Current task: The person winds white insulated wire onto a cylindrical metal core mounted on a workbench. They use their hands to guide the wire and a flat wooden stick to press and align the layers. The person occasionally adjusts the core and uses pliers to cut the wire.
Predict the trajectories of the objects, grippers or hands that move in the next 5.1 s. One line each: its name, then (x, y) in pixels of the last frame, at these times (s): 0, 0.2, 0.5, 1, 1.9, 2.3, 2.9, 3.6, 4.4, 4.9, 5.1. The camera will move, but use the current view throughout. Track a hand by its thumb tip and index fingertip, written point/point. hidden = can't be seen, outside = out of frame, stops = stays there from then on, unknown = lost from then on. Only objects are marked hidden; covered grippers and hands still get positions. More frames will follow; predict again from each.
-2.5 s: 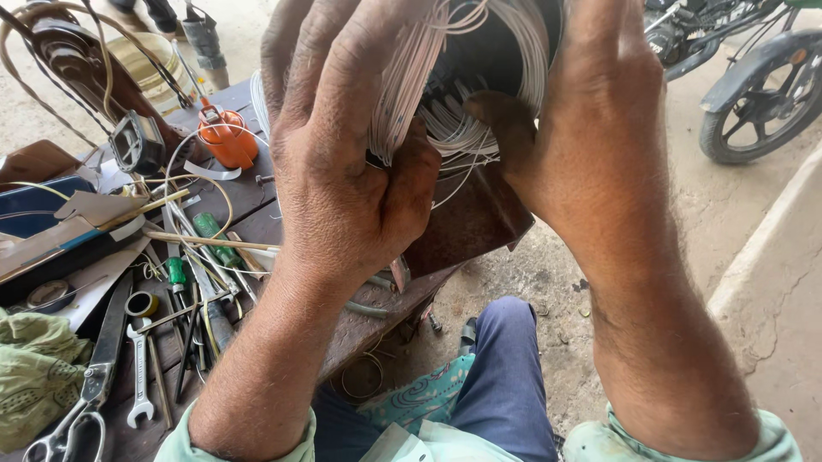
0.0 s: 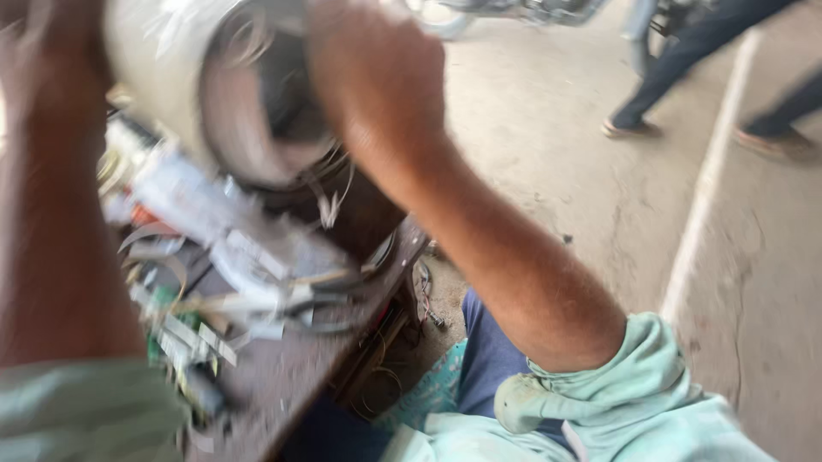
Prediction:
cylindrical metal motor core with white windings: (244, 77) (236, 84) (191, 113) (221, 130) (221, 130) (221, 130) (221, 130) (196, 91) stops
brown metal swivel stand: (353, 218) (326, 230) (252, 269) stops
thin dark flat stick: hidden hidden hidden hidden (132, 437) (162, 417) (303, 372) (304, 253) (202, 187) (196, 183) (194, 186)
right hand: (335, 32)/(343, 42) (306, 79)/outside (265, 179)/(297, 81) (444, 379)/(439, 362) (441, 359)/(434, 346) (402, 372)/(383, 344) (334, 375)/(329, 353) (358, 299)/(372, 279) (242, 238)/(254, 227) (243, 256)/(240, 239) (239, 271)/(227, 249)

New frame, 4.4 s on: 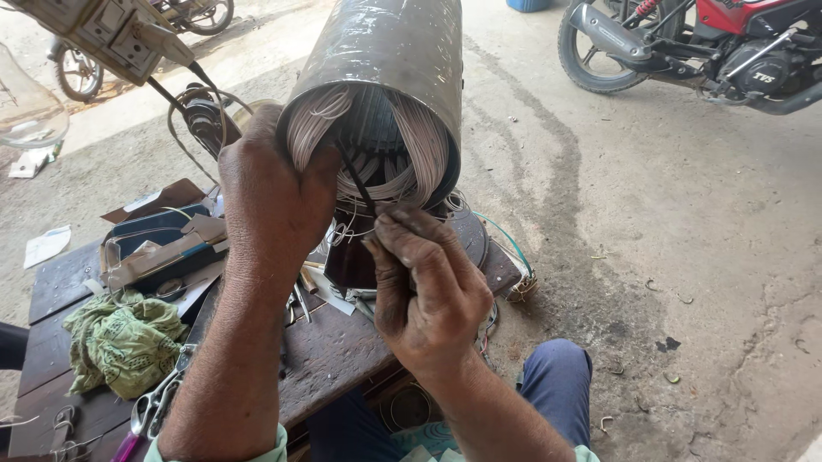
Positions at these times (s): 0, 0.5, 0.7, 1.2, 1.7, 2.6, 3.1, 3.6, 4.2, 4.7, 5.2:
cylindrical metal motor core with white windings: (379, 103) (380, 99) (376, 99) (375, 93) (372, 87) (376, 81) (375, 78) (376, 80) (374, 79) (359, 95) (370, 124)
thin dark flat stick: (357, 182) (353, 177) (351, 178) (368, 174) (371, 170) (383, 174) (365, 182) (365, 187) hidden hidden hidden
left hand: (325, 147)/(309, 127) (323, 148)/(311, 127) (321, 147)/(309, 121) (338, 154)/(300, 115) (331, 153)/(301, 116) (356, 214)/(286, 123) (351, 209)/(290, 122) (344, 207)/(287, 122) (320, 218)/(294, 129) (336, 206)/(279, 99) (335, 158)/(282, 100)
right hand: (369, 233)/(382, 228) (363, 247)/(368, 233) (356, 258)/(355, 237) (378, 242)/(385, 229) (390, 221)/(404, 211) (414, 203)/(426, 196) (386, 228)/(393, 217) (369, 221)/(378, 214) (350, 209)/(339, 184) (394, 161)/(449, 80) (433, 162)/(448, 93)

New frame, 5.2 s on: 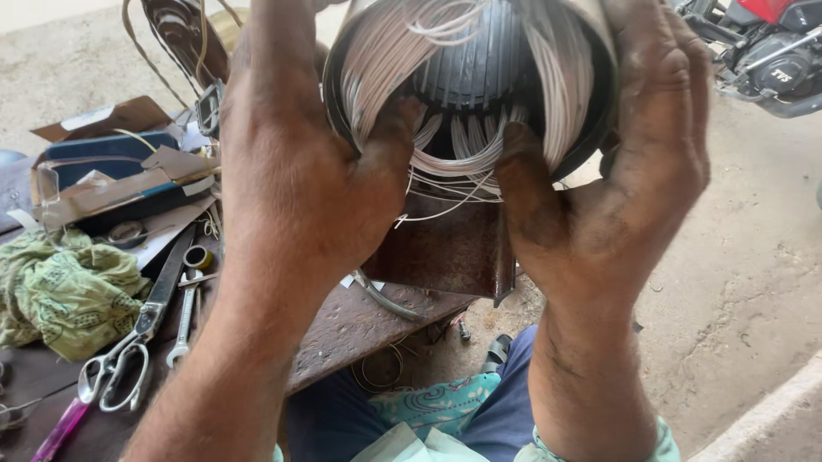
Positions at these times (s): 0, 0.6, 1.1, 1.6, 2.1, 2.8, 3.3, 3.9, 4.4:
cylindrical metal motor core with white windings: (469, 64) (436, 84) (481, 98) (498, 73) (497, 71) (522, 58) (527, 54) (511, 25) outside
brown metal swivel stand: (437, 244) (389, 243) (451, 245) (448, 247) (469, 256) stops
left hand: (392, 106)/outside (384, 35)/(317, 45) unknown
right hand: (527, 132)/(615, 34) (440, 109)/(544, 16) (516, 134)/(507, 112) (520, 116)/(606, 29) (685, 207)/(747, 166) (500, 184)/(519, 172) (490, 216)/(516, 191) (510, 264)/(510, 203) (577, 268)/(587, 251)

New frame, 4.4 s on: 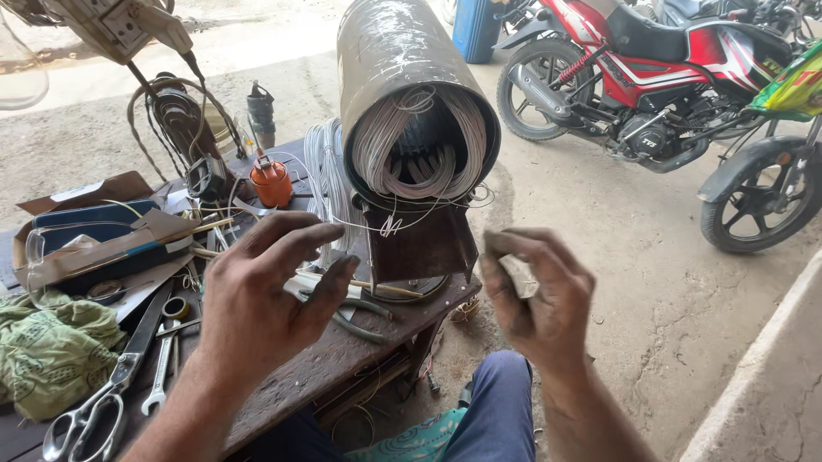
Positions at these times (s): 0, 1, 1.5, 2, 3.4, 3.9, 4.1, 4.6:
cylindrical metal motor core with white windings: (414, 96) (413, 97) (419, 95) (422, 100) (409, 100) (416, 114) (435, 126) (402, 94)
brown metal swivel stand: (417, 244) (417, 244) (417, 244) (417, 244) (411, 222) (429, 224) (416, 231) (416, 231)
left hand: (355, 262)/(343, 231) (393, 239)/(344, 173) (397, 271)/(350, 201) (420, 309)/(409, 278) (456, 301)/(439, 254) (443, 289)/(413, 197) (439, 304)/(417, 223) (401, 289)/(389, 232)
right hand: (483, 254)/(486, 240) (438, 211)/(460, 169) (438, 210)/(460, 178) (470, 224)/(513, 196) (444, 165)/(463, 141) (442, 173)/(442, 161) (447, 185)/(449, 175) (428, 175)/(439, 152)

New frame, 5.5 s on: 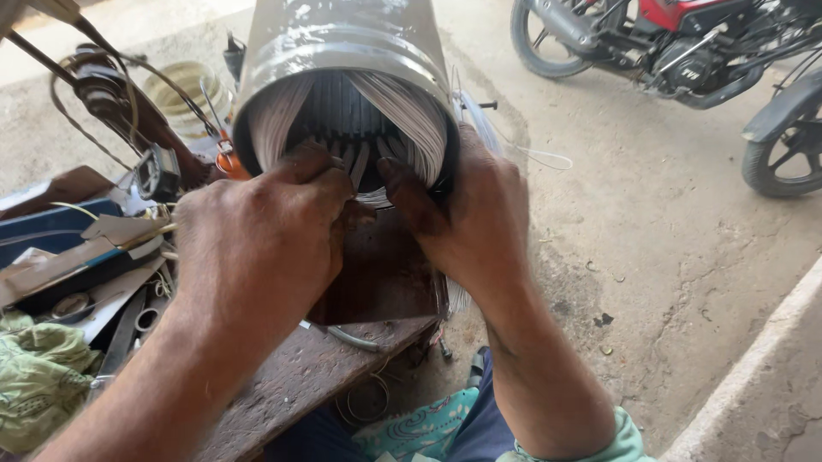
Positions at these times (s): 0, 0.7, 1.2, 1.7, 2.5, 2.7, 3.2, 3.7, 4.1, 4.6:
cylindrical metal motor core with white windings: (347, 83) (351, 60) (363, 66) (363, 66) (402, 86) (409, 102) (399, 126) (385, 109) (372, 116) (372, 116)
thin dark flat stick: hidden hidden (290, 260) hidden hidden hidden hidden hidden (225, 319) hidden
left hand: (329, 215)/(341, 196) (358, 260)/(330, 222) (308, 285)/(275, 266) (122, 199)/(109, 200) (441, 224)/(291, 139) (406, 194)/(270, 105) (371, 226)/(247, 136) (370, 230)/(253, 124) (253, 288)/(246, 278) (287, 288)/(294, 258)
right hand: (389, 167)/(414, 133) (382, 159)/(421, 126) (475, 195)/(495, 139) (592, 223)/(590, 206) (452, 234)/(457, 188) (426, 254)/(435, 196) (402, 276)/(401, 231) (409, 282)/(396, 245) (448, 317)/(441, 292) (431, 385)/(425, 365)

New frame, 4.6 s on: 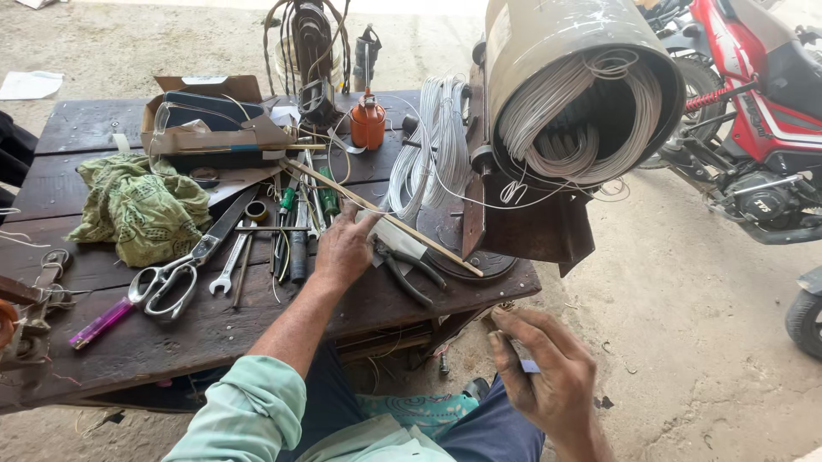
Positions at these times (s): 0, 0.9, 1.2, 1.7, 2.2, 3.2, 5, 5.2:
cylindrical metal motor core with white windings: (581, 77) (581, 77) (581, 77) (581, 77) (581, 77) (581, 77) hidden (543, 104)
white insulation paper strip: (396, 239) (396, 239) (393, 238) (368, 222) (470, 360) (620, 237) (727, 200) (754, 252)
left hand: (373, 231)/(390, 208) (363, 223)/(366, 214) (358, 224)/(374, 207) (344, 218)/(349, 217) (446, 311)/(470, 305) (570, 234)/(587, 182) unknown
right hand: (491, 338)/(496, 318) (463, 341)/(462, 322) (424, 365)/(423, 346) (450, 357)/(450, 333) (462, 366)/(470, 326) (623, 277)/(633, 257) (782, 278)/(803, 263) (798, 326)/outside

